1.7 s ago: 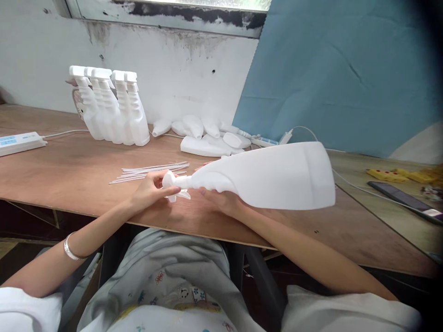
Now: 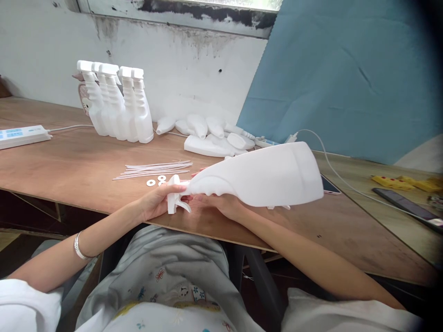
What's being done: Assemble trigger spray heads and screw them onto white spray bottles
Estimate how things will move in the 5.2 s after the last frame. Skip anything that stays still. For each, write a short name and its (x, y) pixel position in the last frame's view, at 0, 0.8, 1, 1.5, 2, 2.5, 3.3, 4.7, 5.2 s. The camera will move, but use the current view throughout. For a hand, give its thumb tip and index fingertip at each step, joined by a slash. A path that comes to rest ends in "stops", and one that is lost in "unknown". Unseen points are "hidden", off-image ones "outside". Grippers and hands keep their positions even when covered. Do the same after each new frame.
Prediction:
white plastic bottle: (260, 176) (256, 173) (256, 173) (256, 172) (256, 171) (257, 171) (262, 172) (259, 200) (259, 206)
white trigger spray head: (176, 195) (175, 199) (175, 200) (176, 201) (177, 200) (177, 200) (180, 206) (167, 210) (164, 218)
left hand: (187, 186)/(188, 188) (185, 182)/(189, 187) (186, 189)/(187, 186) (189, 188)/(189, 187) (187, 188)/(189, 186) (188, 187)/(191, 187) (191, 195)/(190, 194) (163, 197)/(167, 190) (162, 201)/(178, 195)
right hand: (196, 195)/(191, 185) (194, 198)/(190, 184) (194, 199)/(189, 186) (195, 199)/(191, 188) (195, 198)/(191, 188) (197, 198)/(198, 191) (196, 201)/(192, 200) (196, 209)/(200, 206) (194, 214)/(199, 216)

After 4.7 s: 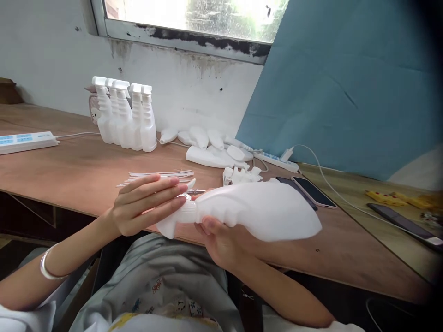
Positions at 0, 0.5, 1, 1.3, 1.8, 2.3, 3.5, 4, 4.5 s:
white plastic bottle: (258, 210) (258, 216) hidden (165, 180) (159, 143) (165, 132) (157, 138) stops
white trigger spray head: (172, 218) (170, 225) (148, 202) (52, 74) (131, 53) (159, 76) (156, 95) (161, 97) (156, 95)
left hand: (168, 205)/(172, 198) (167, 208)/(183, 204) (186, 212)/(185, 176) (88, 88)/(115, 90) (166, 79)/(168, 85) (174, 94)/(174, 88) (165, 140)/(153, 134) (163, 152)/(154, 141) (163, 154)/(152, 151)
right hand: (199, 217)/(202, 214) (197, 223)/(201, 224) (178, 238)/(177, 232) (149, 269)/(148, 242) (185, 204)/(188, 191) (158, 162)/(170, 128) (166, 155)/(169, 144) (161, 149)/(163, 144) (167, 135)/(167, 131)

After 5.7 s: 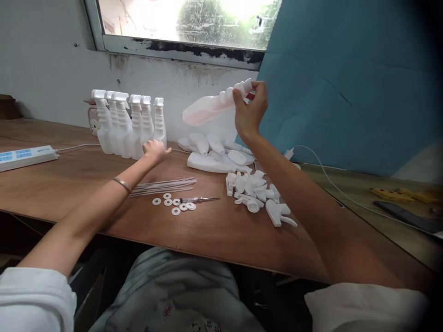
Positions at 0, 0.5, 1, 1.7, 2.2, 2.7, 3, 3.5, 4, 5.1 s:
white plastic bottle: (211, 106) (191, 164) (181, 174) stops
white trigger spray head: hidden hidden (237, 182) (232, 178) (225, 177) (193, 218) (192, 219) (190, 222) (188, 223) (186, 222)
small white ring washer: hidden hidden (177, 211) (170, 205) (171, 204) (173, 206) (175, 207) hidden hidden hidden
left hand: (173, 150)/(160, 150) (174, 196)/(173, 199) (179, 212)/(173, 211) (181, 207)/(178, 209) (183, 203)/(184, 205) (183, 211)/(185, 203) (185, 214)/(185, 214) (189, 221)/(189, 218) (185, 228)/(187, 218) (187, 229)/(189, 223)
right hand: (234, 92)/(241, 89) (207, 167)/(218, 172) (201, 187)/(209, 177) (227, 178)/(230, 177) (223, 179)/(219, 177) (194, 223)/(200, 208) (191, 228)/(194, 210) (190, 232)/(190, 219) (191, 232)/(189, 222) (191, 229)/(188, 227)

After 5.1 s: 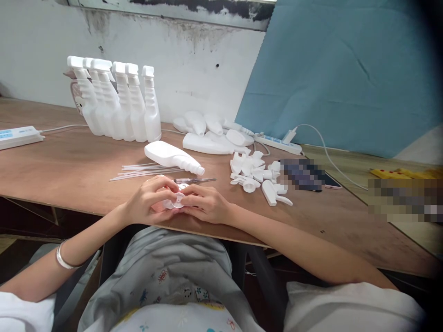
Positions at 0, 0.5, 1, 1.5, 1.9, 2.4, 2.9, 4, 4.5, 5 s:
left hand: (178, 207)/(180, 202) (176, 205)/(178, 202) (177, 209)/(179, 204) (177, 207)/(179, 203) (178, 209)/(178, 204) (176, 208)/(177, 204) (178, 210)/(179, 201) (135, 176)/(132, 181) (136, 175)/(131, 181) (112, 179)/(108, 177)
right hand: (183, 208)/(180, 205) (183, 209)/(180, 205) (182, 212)/(179, 206) (182, 212)/(179, 205) (181, 213)/(179, 205) (179, 213)/(181, 206) (181, 214)/(184, 196) stops

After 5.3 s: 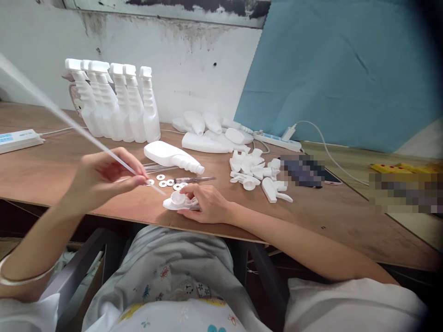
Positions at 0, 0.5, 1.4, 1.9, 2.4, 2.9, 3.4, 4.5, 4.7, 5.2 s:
thin white dip tube: (80, 129) (90, 145) (102, 127) (154, 104) (141, 104) (133, 110) (127, 118) (168, 124) (170, 124) (173, 118)
left hand: (143, 178)/(137, 176) (158, 179)/(151, 180) (166, 184)/(165, 180) (180, 186)/(178, 184) (183, 187)/(176, 189) (186, 187)/(178, 189) (183, 189)/(176, 189) (184, 196)/(181, 185) (181, 192)/(179, 185) (178, 190)/(177, 192)
right hand: (180, 213)/(183, 193) (180, 212)/(181, 192) (181, 212)/(182, 192) (180, 211)/(181, 191) (181, 211)/(182, 190) (180, 212)/(182, 189) (180, 212)/(183, 188) (180, 210)/(182, 185) (179, 211)/(182, 186) (191, 192)/(189, 182)

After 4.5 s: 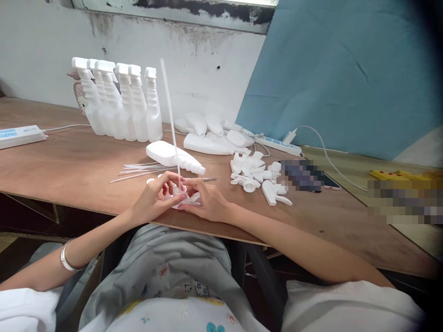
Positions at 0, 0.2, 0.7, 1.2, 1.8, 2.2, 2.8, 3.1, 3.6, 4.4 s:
white plastic bottle: (172, 156) (172, 156) (172, 156) (167, 154) (218, 105) (281, 100) (288, 98) (267, 103) (229, 150) (226, 162)
white trigger spray head: (184, 197) (183, 197) (184, 202) (185, 202) (171, 189) (169, 201) (168, 203) (169, 200) (163, 189) (160, 189)
thin white dip tube: (172, 125) (174, 125) (177, 118) (177, 124) (181, 123) (199, 159) (203, 160) (198, 161) hidden hidden
left hand: (185, 196)/(182, 184) (183, 191)/(181, 184) (180, 190)/(179, 191) (183, 197)/(182, 193) (176, 193)/(168, 180) (176, 196)/(177, 187) (174, 198)/(176, 190) (175, 195)/(176, 186) (171, 183)/(171, 182) (177, 189)/(168, 180)
right hand: (180, 209)/(183, 185) (179, 210)/(183, 186) (193, 192)/(191, 182) (177, 166)/(188, 155) (221, 119)/(214, 129) (263, 106)/(257, 110) (268, 106)/(260, 109) (241, 118)/(238, 120) (208, 162)/(202, 161) (202, 175)/(195, 172)

